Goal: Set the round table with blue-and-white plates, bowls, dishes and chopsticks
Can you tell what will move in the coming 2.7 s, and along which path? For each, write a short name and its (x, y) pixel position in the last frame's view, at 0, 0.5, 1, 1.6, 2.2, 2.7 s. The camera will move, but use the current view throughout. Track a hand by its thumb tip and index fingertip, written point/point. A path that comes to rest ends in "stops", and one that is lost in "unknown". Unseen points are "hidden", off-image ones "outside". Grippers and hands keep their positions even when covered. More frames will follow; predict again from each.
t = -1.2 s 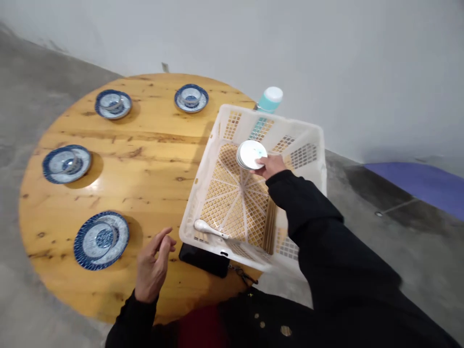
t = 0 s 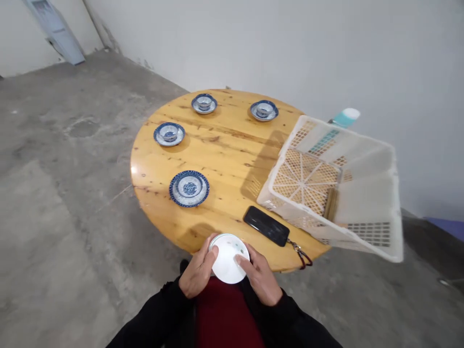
small white dish: (229, 258) (149, 272) (146, 247) (165, 195) (180, 184) (176, 158)
left hand: (217, 243)/(221, 235) (130, 269)/(144, 253) (131, 240)/(141, 234) (156, 187)/(163, 187) (173, 172)/(184, 173) (167, 147)/(181, 149)
right hand: (235, 253)/(230, 244) (156, 266)/(155, 258) (155, 240)/(152, 234) (172, 194)/(172, 189) (186, 182)/(189, 183) (178, 158)/(184, 164)

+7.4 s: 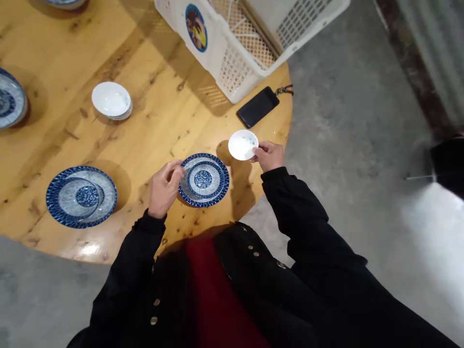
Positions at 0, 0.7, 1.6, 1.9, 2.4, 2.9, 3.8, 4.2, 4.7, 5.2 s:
left hand: (181, 168)/(184, 164) (180, 191)/(181, 188) (179, 191)/(180, 188) (179, 191)/(180, 188) (179, 191)/(180, 188) (178, 194)/(179, 190) (178, 229)/(180, 221) (185, 264)/(183, 251) (193, 292)/(186, 275) (180, 291)/(174, 274)
right hand: (252, 150)/(250, 148) (248, 155)/(244, 151) (247, 154)/(244, 152) (246, 155)/(244, 153) (247, 155)/(244, 152) (246, 153)/(243, 152) (236, 235)/(234, 231) (250, 245)/(244, 238) unknown

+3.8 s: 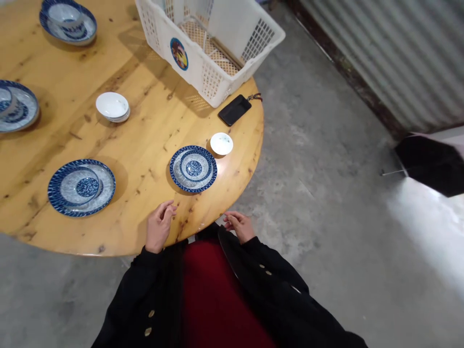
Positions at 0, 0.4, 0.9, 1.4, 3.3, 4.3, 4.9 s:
left hand: (172, 206)/(173, 204) (179, 237)/(177, 232) (187, 265)/(182, 256) (175, 265)/(170, 257) (171, 260)/(168, 253) (194, 276)/(192, 265) outside/(93, 333)
right hand: (227, 215)/(226, 215) (239, 221)/(235, 219) unknown

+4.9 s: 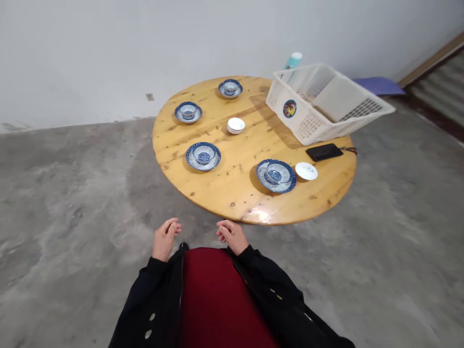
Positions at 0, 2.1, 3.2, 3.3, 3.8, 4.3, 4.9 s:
small white dish: (236, 124) (245, 120) (235, 167) (235, 167) (236, 168) (236, 167) (232, 168)
left hand: (178, 222)/(179, 221) (169, 144)/(170, 151) (184, 140)/(185, 146) stops
right hand: (220, 227)/(218, 227) (249, 123)/(247, 127) (236, 172)/(236, 173) (236, 173)/(236, 173) (236, 174)/(238, 174) (236, 173)/(238, 173) (242, 173)/(243, 175)

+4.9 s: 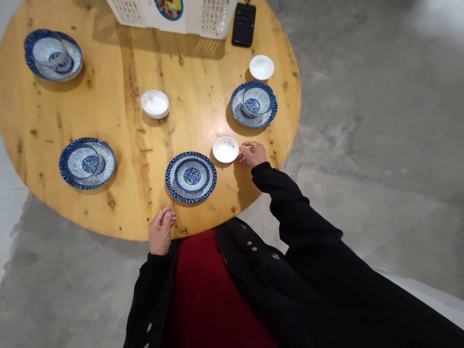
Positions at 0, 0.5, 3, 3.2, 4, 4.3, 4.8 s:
small white dish: (155, 102) (155, 102) (144, 178) stops
left hand: (171, 210)/(172, 208) (165, 212)/(168, 211) (138, 190)/(140, 190) (138, 191)/(140, 191) (129, 208)/(131, 208) (121, 237)/(125, 234) (115, 259)/(120, 254)
right hand: (241, 147)/(240, 146) (205, 116)/(205, 119) (152, 177)/(151, 171) (152, 178)/(151, 174) (148, 178)/(151, 172) (155, 227)/(162, 220) (163, 241)/(169, 232)

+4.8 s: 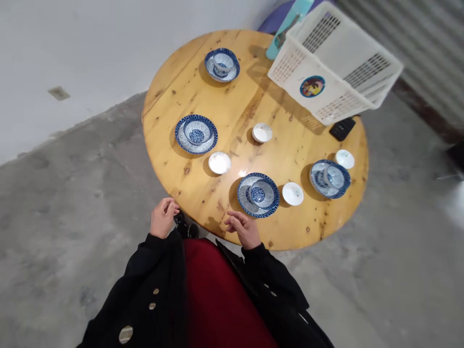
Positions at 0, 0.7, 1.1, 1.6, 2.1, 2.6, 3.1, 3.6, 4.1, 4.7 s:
small white dish: (262, 132) (262, 132) (262, 132) (262, 132) (262, 132) (262, 132) (262, 132) (262, 132) (241, 129) (209, 107)
left hand: (175, 204)/(175, 203) (189, 231)/(187, 229) (137, 208)/(140, 208) (79, 170)/(88, 173) (98, 114)/(104, 122) (139, 80)/(141, 88) (175, 62)/(175, 73) (181, 70)/(179, 80) (188, 79)/(186, 84) (203, 85)/(195, 88)
right hand: (229, 216)/(227, 215) (220, 236)/(215, 232) (175, 215)/(172, 212) (113, 185)/(110, 183) (113, 132)/(110, 131) (138, 99)/(137, 98) (174, 76)/(175, 80) unknown

